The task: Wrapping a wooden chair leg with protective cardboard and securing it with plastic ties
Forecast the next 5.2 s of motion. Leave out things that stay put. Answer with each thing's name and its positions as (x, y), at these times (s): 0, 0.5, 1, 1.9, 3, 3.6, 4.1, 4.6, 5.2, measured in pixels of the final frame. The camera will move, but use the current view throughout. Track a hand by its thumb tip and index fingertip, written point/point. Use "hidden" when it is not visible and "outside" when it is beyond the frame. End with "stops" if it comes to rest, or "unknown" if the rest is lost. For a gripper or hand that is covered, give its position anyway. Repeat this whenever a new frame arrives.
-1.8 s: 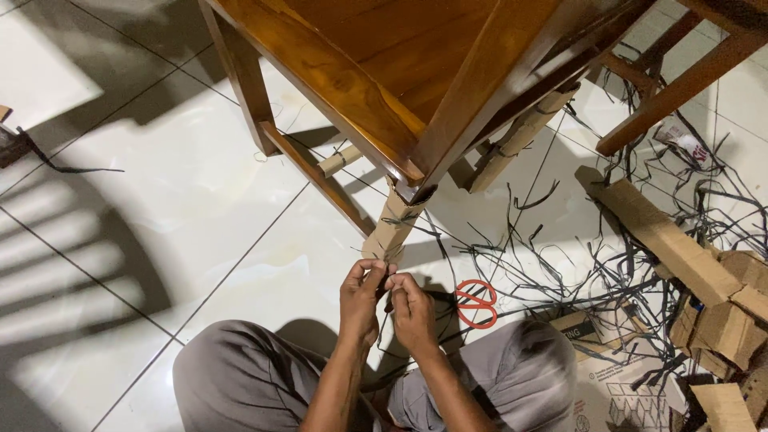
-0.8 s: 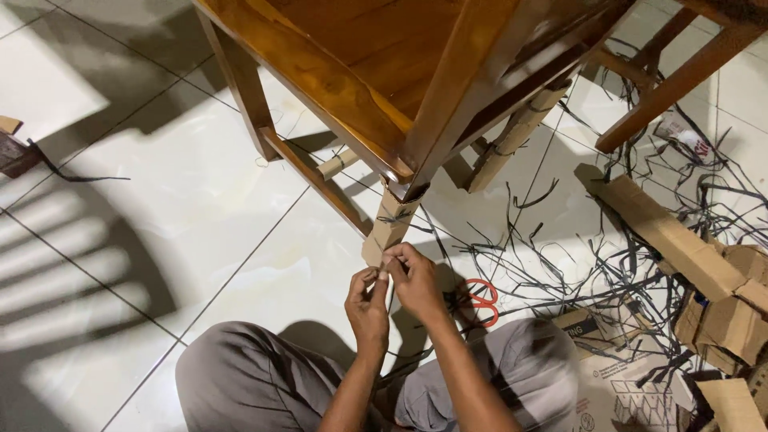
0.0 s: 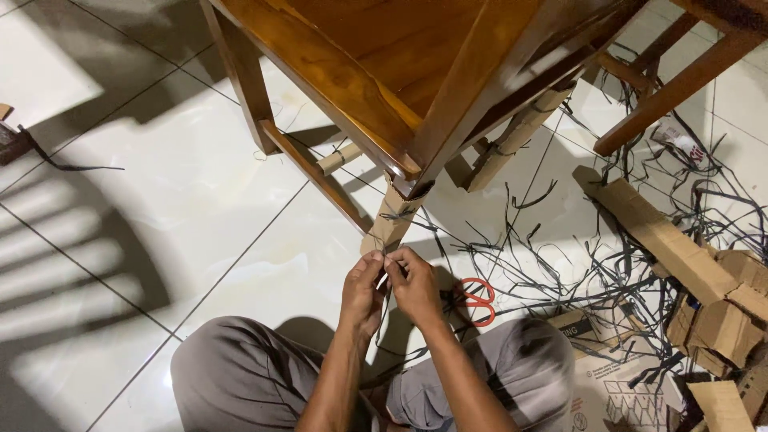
left hand: (381, 256)/(384, 256) (375, 255)/(377, 254) (368, 258)/(375, 267) (352, 211)/(365, 229) (343, 233)/(356, 246) (349, 213)/(359, 226) (349, 213)/(360, 227) (347, 238)/(358, 253) (368, 243)/(371, 242)
right hand: (388, 263)/(385, 261) (385, 261)/(380, 258) (388, 264)/(388, 260) (399, 260)/(388, 262) (407, 270)/(399, 273) (409, 266)/(400, 268) (396, 253)/(397, 244) (386, 255)/(382, 249) (386, 253)/(382, 250)

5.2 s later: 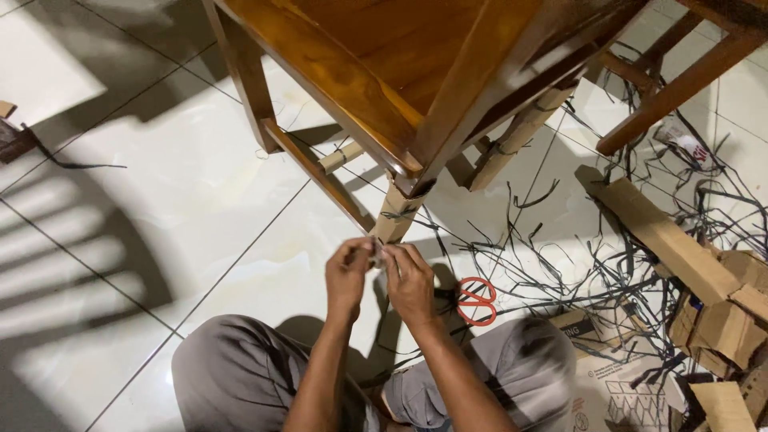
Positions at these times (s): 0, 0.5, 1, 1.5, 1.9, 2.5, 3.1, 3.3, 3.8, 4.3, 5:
left hand: (368, 242)/(371, 240) (379, 249)/(380, 252) stops

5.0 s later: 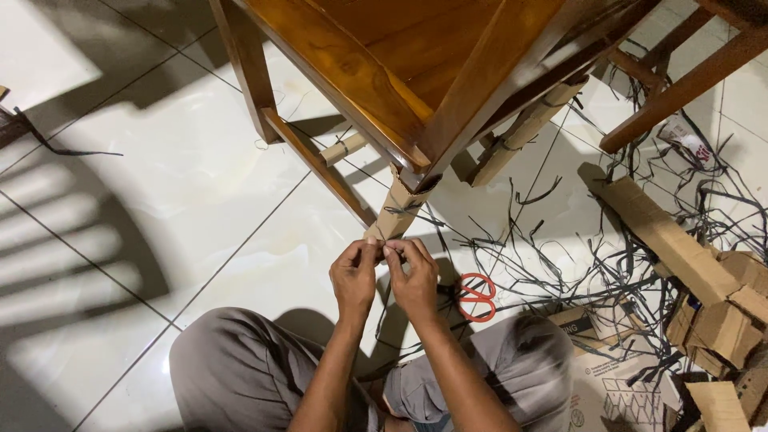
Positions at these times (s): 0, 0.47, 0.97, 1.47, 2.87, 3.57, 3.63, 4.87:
left hand: (373, 238)/(382, 244) (373, 244)/(375, 240) (384, 249)/(384, 244) (382, 248)/(383, 243) (367, 239)/(373, 238) (379, 236)/(378, 240) (379, 236)/(378, 240) (387, 248)/(375, 245)
right hand: (388, 247)/(387, 244) (391, 244)/(388, 245) (392, 243)/(389, 244) (395, 243)/(391, 246) (408, 245)/(410, 248) (405, 260)/(393, 258) (406, 259)/(394, 257) (440, 285)/(433, 274)

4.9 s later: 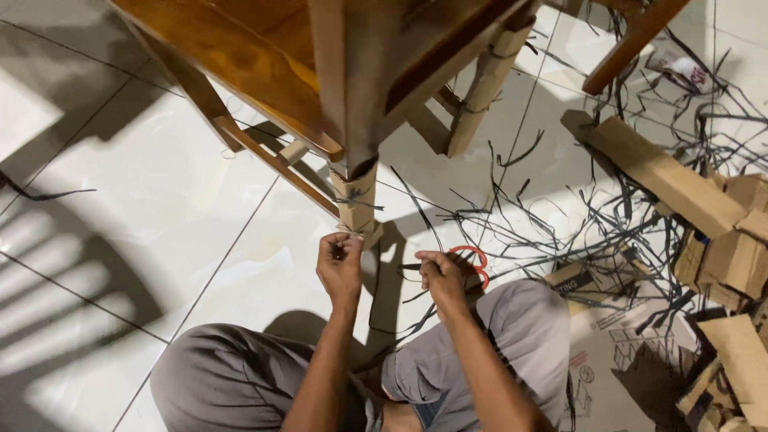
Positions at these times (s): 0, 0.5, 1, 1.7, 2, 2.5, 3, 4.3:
black plastic tie: hidden hidden hidden hidden (477, 215) (513, 217) (459, 223) (433, 240)
left hand: (361, 239)/(349, 237) (388, 267)/(378, 269) (407, 280)/(401, 274) (437, 277)/(435, 276) (438, 272)/(436, 272) (447, 267)/(445, 267) (438, 259)/(437, 255) (371, 252)/(370, 249)
right hand: (425, 266)/(416, 256) (433, 251)/(434, 247) (427, 255)/(424, 246) (471, 241)/(477, 235) (468, 227)/(476, 228) (505, 227)/(513, 228) (456, 226)/(462, 214) (502, 227)/(499, 220)

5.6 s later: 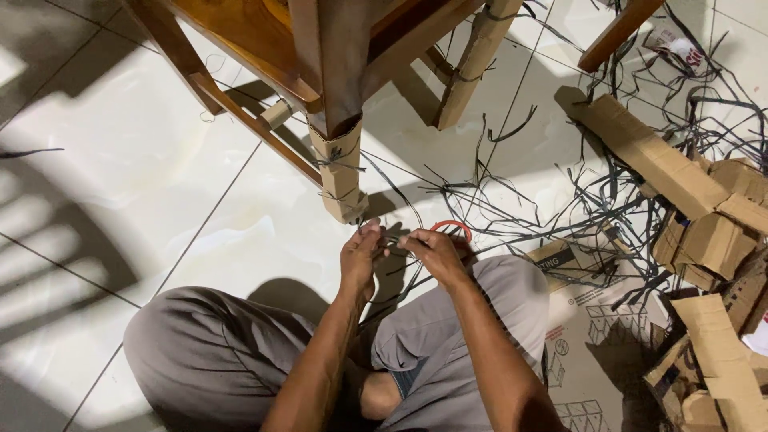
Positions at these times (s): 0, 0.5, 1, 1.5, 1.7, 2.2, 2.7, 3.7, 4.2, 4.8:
black plastic tie: (391, 240) (393, 234) (398, 254) (368, 262) (376, 248) (391, 222) (385, 188) (329, 211) (339, 225) (348, 227)
left hand: (378, 226)/(379, 225) (361, 228)/(369, 222) (321, 230)/(345, 224) (313, 234)/(344, 233) (313, 227)/(340, 233) (363, 210)/(325, 190) (352, 210)/(339, 196) (336, 216)/(335, 185) (325, 206)/(324, 204) (332, 216)/(334, 223)
right hand: (397, 238)/(399, 246) (418, 233)/(415, 230) (484, 216)/(482, 215) (378, 265)/(376, 265) (402, 241)/(400, 247) (440, 226)/(439, 217) (402, 207)/(400, 202) (337, 221)/(351, 199) (341, 224)/(353, 200) (359, 230)/(351, 228)

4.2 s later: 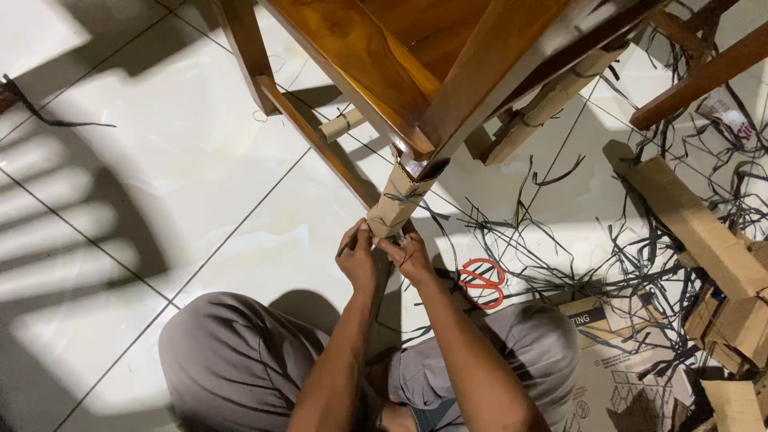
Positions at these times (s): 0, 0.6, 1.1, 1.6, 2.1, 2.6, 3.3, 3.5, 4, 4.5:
black plastic tie: (373, 244) (383, 247) stops
left hand: (365, 223)/(363, 220) (371, 235)/(370, 241) (387, 252)/(385, 253) (379, 256)/(383, 254) (379, 260)/(384, 262) (379, 257)/(381, 257) (380, 246)/(383, 252) (373, 240)/(377, 245) (368, 243)/(371, 245) (382, 253)/(383, 253)
right hand: (374, 242)/(388, 219) (393, 253)/(386, 249) (390, 271)/(382, 268) (391, 250)/(389, 244) (383, 245)/(380, 240) (387, 253)/(383, 247) stops

